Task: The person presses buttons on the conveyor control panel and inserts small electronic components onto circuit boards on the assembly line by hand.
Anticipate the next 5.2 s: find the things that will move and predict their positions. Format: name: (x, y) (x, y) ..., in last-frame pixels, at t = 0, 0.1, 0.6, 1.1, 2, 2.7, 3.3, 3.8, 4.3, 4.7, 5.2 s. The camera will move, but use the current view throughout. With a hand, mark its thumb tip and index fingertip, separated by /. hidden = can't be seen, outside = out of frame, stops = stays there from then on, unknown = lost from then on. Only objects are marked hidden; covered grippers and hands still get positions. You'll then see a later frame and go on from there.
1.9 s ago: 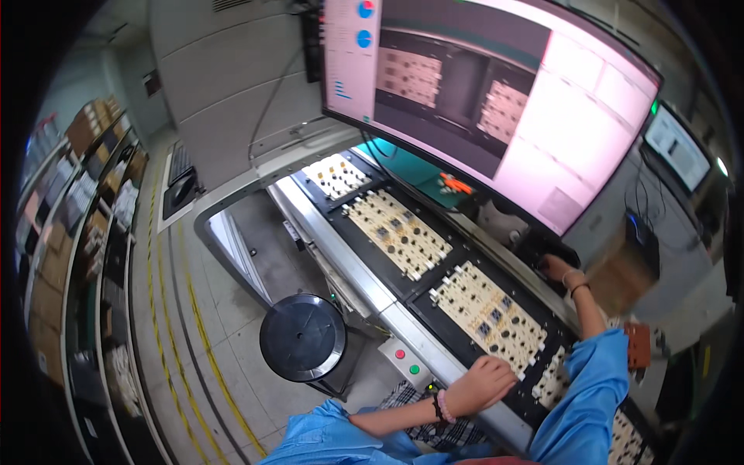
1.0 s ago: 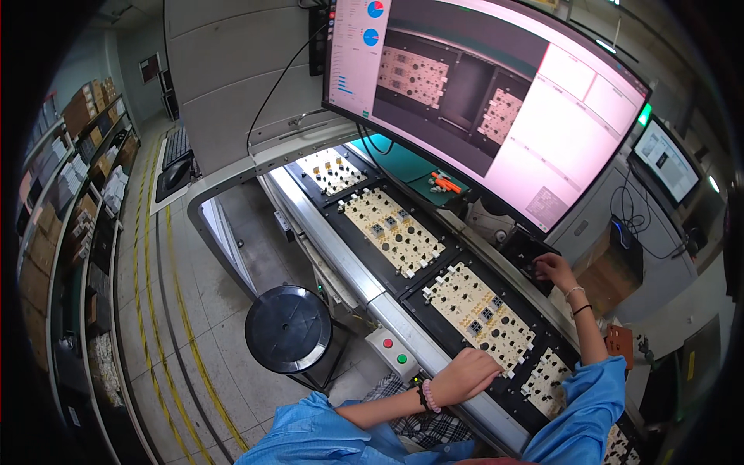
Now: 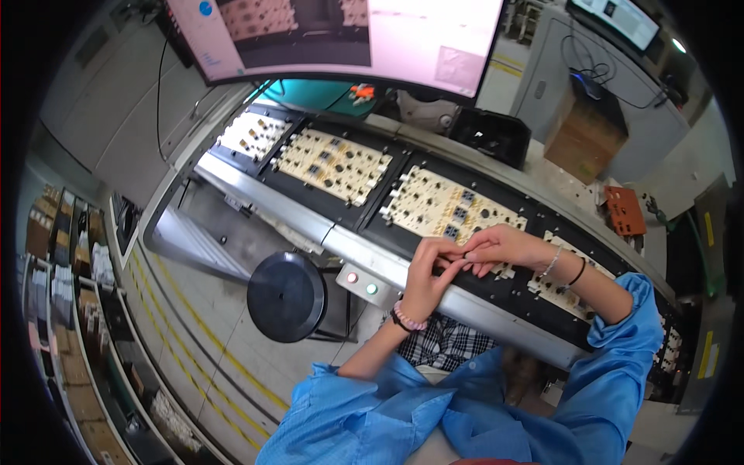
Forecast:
small black electronic component: (464, 257) (461, 255) (443, 246) (453, 174) (447, 190) (439, 189) (441, 201) stops
left hand: (461, 261)/(458, 247) (460, 260)/(455, 246) (441, 256)/(434, 243) (426, 257)/(414, 248) (422, 259)/(419, 253) (426, 258)/(431, 246) (422, 258)/(427, 247) (419, 254)/(425, 243) (417, 235)/(432, 223) (423, 217)/(437, 208) (407, 197)/(421, 179)
right hand: (470, 253)/(462, 256) (468, 252)/(462, 253) (450, 238)/(447, 244) (455, 173)/(448, 173) (454, 190)/(454, 182) (446, 178)/(447, 184) (445, 201)/(452, 195) (442, 206)/(447, 200) (479, 198)/(476, 201) (521, 226)/(516, 230) (543, 240)/(537, 233)

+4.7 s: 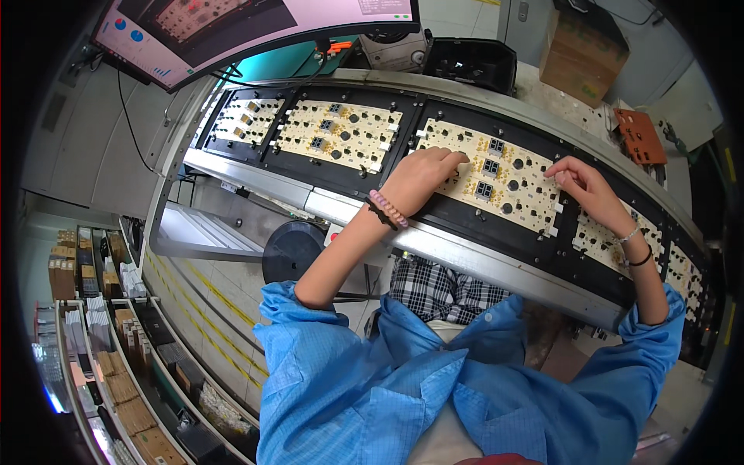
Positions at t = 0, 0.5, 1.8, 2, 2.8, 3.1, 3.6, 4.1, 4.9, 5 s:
left hand: (448, 173)/(462, 161) (427, 153)/(439, 131) (408, 213)/(411, 167) (412, 214)/(411, 168) (491, 228)/(496, 188) (458, 163)/(477, 118) (480, 172)/(503, 161) (487, 168)/(509, 147) (483, 149)/(497, 131) (468, 139)/(485, 121)
right hand: (556, 175)/(550, 179) (581, 189)/(573, 181) (556, 258)/(550, 234) (558, 244)/(552, 224) (507, 153)/(510, 153) (519, 133)/(490, 131) (525, 132)/(473, 129) (527, 151)/(495, 135) (529, 145)/(511, 136) (529, 144)/(509, 132)

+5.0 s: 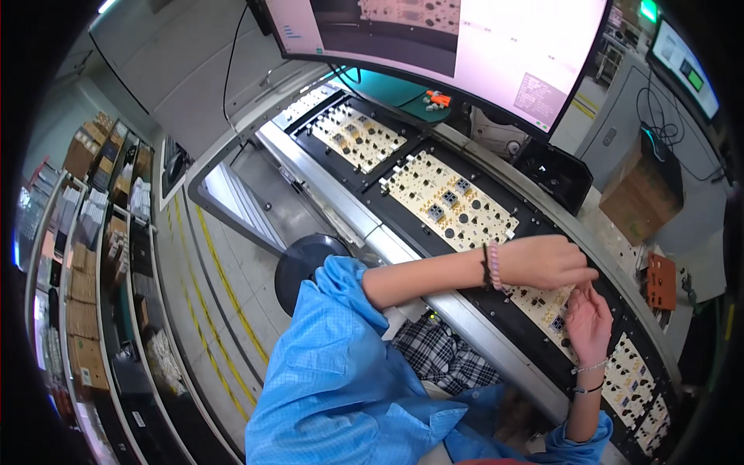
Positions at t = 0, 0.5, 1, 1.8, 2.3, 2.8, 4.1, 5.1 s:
left hand: (567, 278)/(587, 271) (446, 168)/(460, 147) (453, 172)/(462, 169) (457, 168)/(463, 158) (536, 181)/(535, 171) (530, 181)/(532, 179) (556, 315)/(568, 311) (600, 443)/(643, 463)
right hand: (597, 292)/(588, 277) (598, 292)/(591, 274) (601, 291)/(595, 275) (612, 299)/(604, 288) (603, 322)/(595, 314) (597, 317)/(588, 310) (572, 315)/(562, 305) (574, 317)/(564, 301)

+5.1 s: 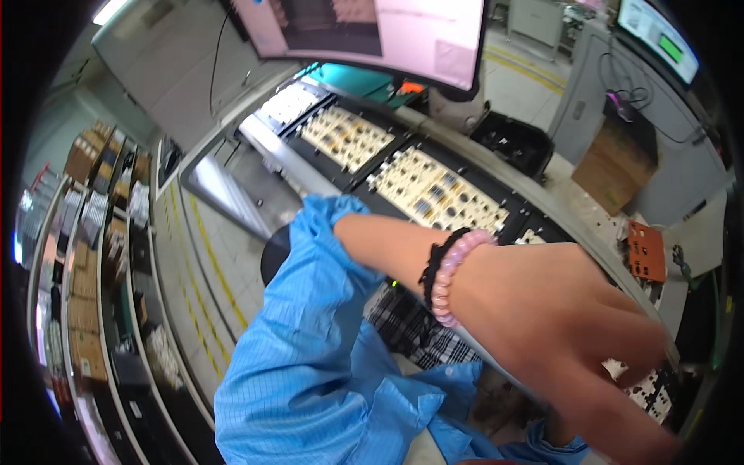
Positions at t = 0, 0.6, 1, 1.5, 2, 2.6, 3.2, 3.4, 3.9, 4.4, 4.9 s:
small black electronic component: hidden hidden hidden hidden (396, 164) (416, 181) (416, 178) hidden hidden hidden hidden
left hand: (583, 398)/(646, 417) (573, 406)/(621, 432) (548, 416)/(578, 452) (478, 390)/(497, 382) (394, 163)/(398, 158) (411, 178)/(414, 175) (407, 176)/(416, 173) (392, 175)/(405, 160) (390, 187)/(400, 158) (381, 197)/(392, 167) (376, 206)/(385, 171)
right hand: (554, 290)/(543, 277) (545, 299)/(539, 287) (551, 302)/(546, 288) (543, 291)/(536, 278) (532, 271)/(522, 270) (527, 279)/(518, 278) (523, 276)/(516, 275) (521, 275)/(514, 274) (516, 277)/(511, 278) (519, 279)/(514, 280) (514, 272)/(510, 273)

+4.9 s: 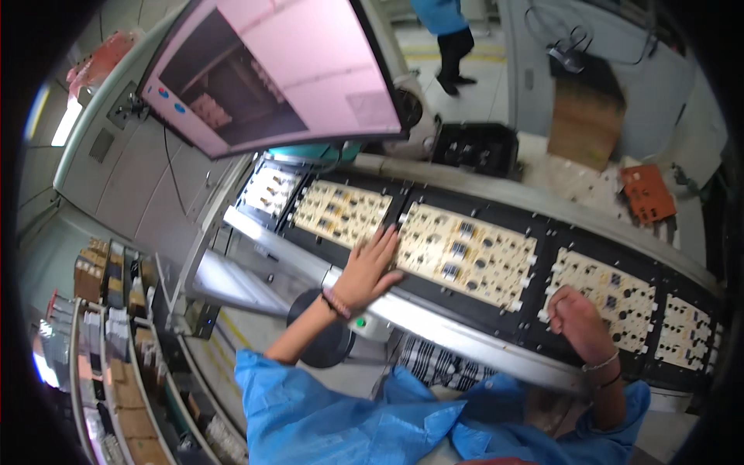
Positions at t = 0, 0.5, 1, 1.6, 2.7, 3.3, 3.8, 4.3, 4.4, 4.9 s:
left hand: (398, 274)/(394, 235) (392, 295)/(386, 254) (391, 297)/(381, 256) (370, 281)/(365, 257) (346, 272)/(352, 260) (341, 270)/(350, 263) (336, 269)/(345, 264) (333, 266)/(341, 260) (330, 266)/(338, 259) (211, 309)/(204, 302)
right hand: (557, 302)/(553, 304) (552, 303)/(544, 301) (562, 275)/(560, 277) (452, 240)/(442, 230) (537, 254)/(532, 235) (556, 278)/(544, 255) (549, 305)/(530, 286) (535, 322)/(527, 301) (544, 319)/(526, 302) (692, 331)/(688, 306)

